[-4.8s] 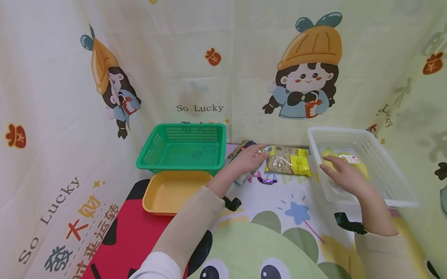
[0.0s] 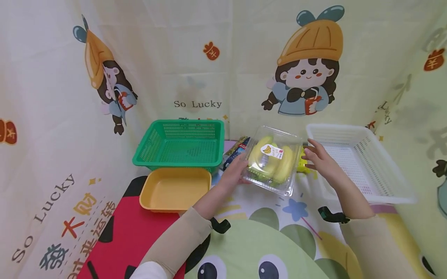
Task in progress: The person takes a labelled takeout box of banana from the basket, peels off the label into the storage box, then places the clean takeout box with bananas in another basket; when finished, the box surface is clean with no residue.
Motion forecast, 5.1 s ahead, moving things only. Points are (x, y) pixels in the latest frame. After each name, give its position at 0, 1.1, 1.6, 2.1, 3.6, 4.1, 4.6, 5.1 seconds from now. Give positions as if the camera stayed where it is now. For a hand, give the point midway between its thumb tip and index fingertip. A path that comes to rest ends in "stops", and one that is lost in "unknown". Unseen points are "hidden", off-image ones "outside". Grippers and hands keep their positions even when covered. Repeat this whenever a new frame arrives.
clear plastic box of bananas: (272, 161) (266, 186) (265, 178) (257, 180) (255, 203) stops
white banana label sticker: (272, 151) (267, 177) (267, 172) (259, 175) (255, 195) stops
left hand: (249, 157) (241, 172) (226, 158) (228, 165) (227, 185) stops
right hand: (308, 145) (283, 152) (293, 156) (291, 166) (281, 182) (285, 178) (266, 194) (258, 204)

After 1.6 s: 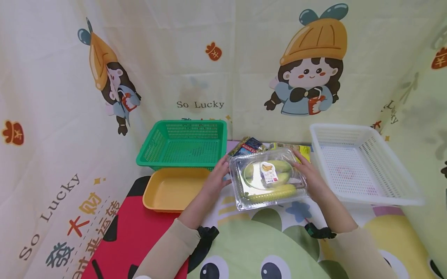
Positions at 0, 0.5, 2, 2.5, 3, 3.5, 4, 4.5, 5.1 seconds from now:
clear plastic box of bananas: (267, 179) (259, 181) (257, 203) stops
white banana label sticker: (269, 172) (261, 175) (257, 195) stops
left hand: (228, 159) (230, 165) (229, 185) stops
right hand: (295, 156) (294, 167) (283, 182) (288, 179) (269, 195) (260, 205) (262, 207) (262, 203) (260, 206)

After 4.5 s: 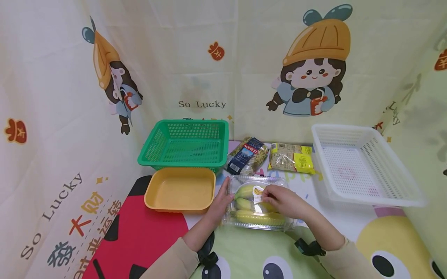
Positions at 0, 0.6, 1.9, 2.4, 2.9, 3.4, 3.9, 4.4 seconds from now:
white banana label sticker: (259, 195) (259, 195) (259, 192) (259, 190) (259, 186) (262, 185) (263, 188) (260, 189)
right hand: (264, 203) (262, 206) (262, 196) (264, 192) (265, 189) (264, 186) (264, 188) (260, 189)

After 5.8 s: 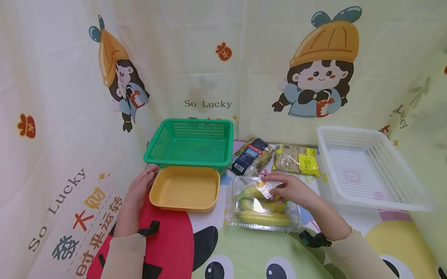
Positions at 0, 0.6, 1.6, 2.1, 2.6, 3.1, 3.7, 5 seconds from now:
white banana label sticker: (264, 188) (264, 185) (213, 168) (191, 171) (179, 180) (175, 186) (173, 188) (179, 190)
right hand: (266, 188) (265, 183) (213, 166) (190, 170) (178, 179) (173, 185) (171, 187) (176, 191)

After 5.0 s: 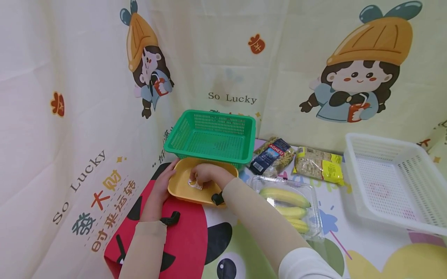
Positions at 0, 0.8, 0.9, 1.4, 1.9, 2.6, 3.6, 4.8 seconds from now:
left hand: (175, 165) (175, 165) (175, 165) (175, 165) (175, 165) (175, 165) (168, 161) (253, 184)
right hand: (193, 184) (198, 183) (198, 183) (225, 175) (290, 178) (318, 190) (312, 193) (312, 193)

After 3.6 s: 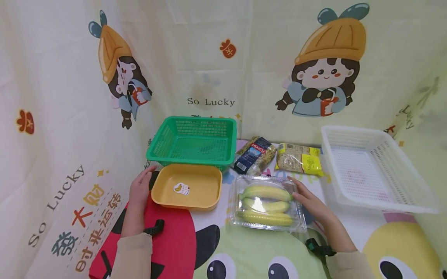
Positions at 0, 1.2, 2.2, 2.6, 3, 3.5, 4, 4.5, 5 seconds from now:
clear plastic box of bananas: (266, 203) (267, 204) (267, 203) (270, 201) (269, 192) (255, 171) (239, 160) (228, 151) (214, 140)
left hand: (151, 169) (235, 183) (235, 184) (236, 182) (234, 172) (220, 153) (207, 143) (196, 136) (183, 124)
right hand: (292, 186) (292, 186) (292, 184) (296, 179) (297, 170) (291, 158) (271, 153) (257, 143) (241, 132)

